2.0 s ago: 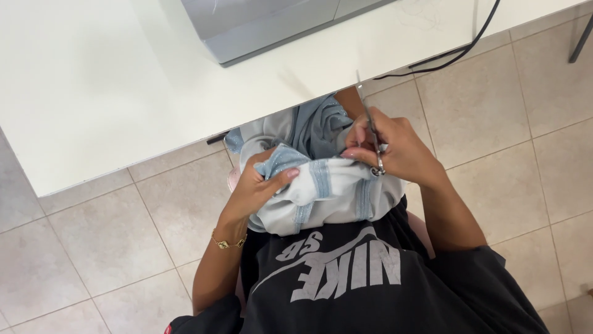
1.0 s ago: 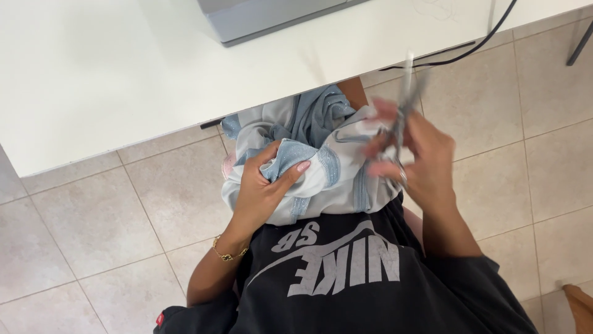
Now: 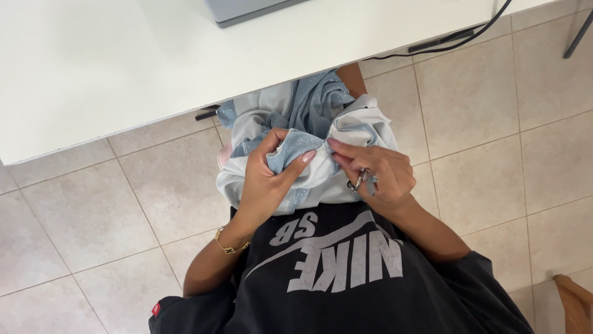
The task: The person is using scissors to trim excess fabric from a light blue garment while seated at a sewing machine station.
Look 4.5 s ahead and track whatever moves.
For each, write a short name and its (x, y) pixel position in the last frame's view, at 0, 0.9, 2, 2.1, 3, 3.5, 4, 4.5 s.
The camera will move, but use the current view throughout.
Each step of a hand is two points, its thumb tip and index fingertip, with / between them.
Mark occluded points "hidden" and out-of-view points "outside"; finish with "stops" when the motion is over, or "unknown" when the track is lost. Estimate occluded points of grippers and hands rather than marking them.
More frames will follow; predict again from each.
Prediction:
silver metal scissors: (367, 182) (352, 200) (346, 196) (348, 196) (365, 184) (491, 57) (495, 2) (390, 151)
left hand: (309, 153)/(303, 145) (309, 152)/(300, 145) (312, 156)/(303, 149) (311, 156)/(303, 150) (314, 154)/(306, 148) (307, 148)/(294, 156) (309, 143)/(297, 150) (309, 143)/(302, 143)
right hand: (333, 151)/(351, 165) (345, 248)/(337, 218) (330, 233)/(335, 208) (333, 230)/(338, 206) (342, 146)/(354, 167) (459, 36)/(469, 54) outside (338, 144)/(359, 159)

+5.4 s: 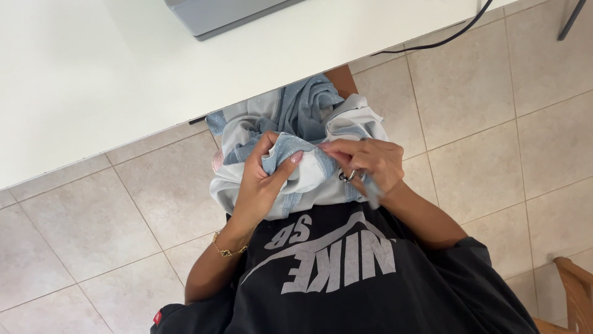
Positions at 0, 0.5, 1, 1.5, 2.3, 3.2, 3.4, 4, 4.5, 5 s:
silver metal scissors: (362, 183) (361, 185) (379, 146) (382, 138) (385, 134) (381, 114) (418, 99) (342, 197) (332, 196) (331, 195)
left hand: (297, 152)/(292, 152) (297, 152)/(292, 153) (295, 152)/(289, 152) (295, 155)/(288, 157) (302, 157)/(292, 158) (276, 178)/(262, 177) (290, 190)/(291, 180) (289, 158)/(292, 170) (294, 157)/(288, 175) (298, 154)/(276, 178)
right hand: (327, 148)/(347, 163) (326, 150)/(347, 166) (323, 151)/(356, 156) (329, 146)/(360, 150) (335, 137)/(365, 143) (338, 147)/(366, 132) (363, 133)/(393, 116) (346, 239)/(323, 218) (335, 236)/(321, 223) (336, 229)/(320, 224)

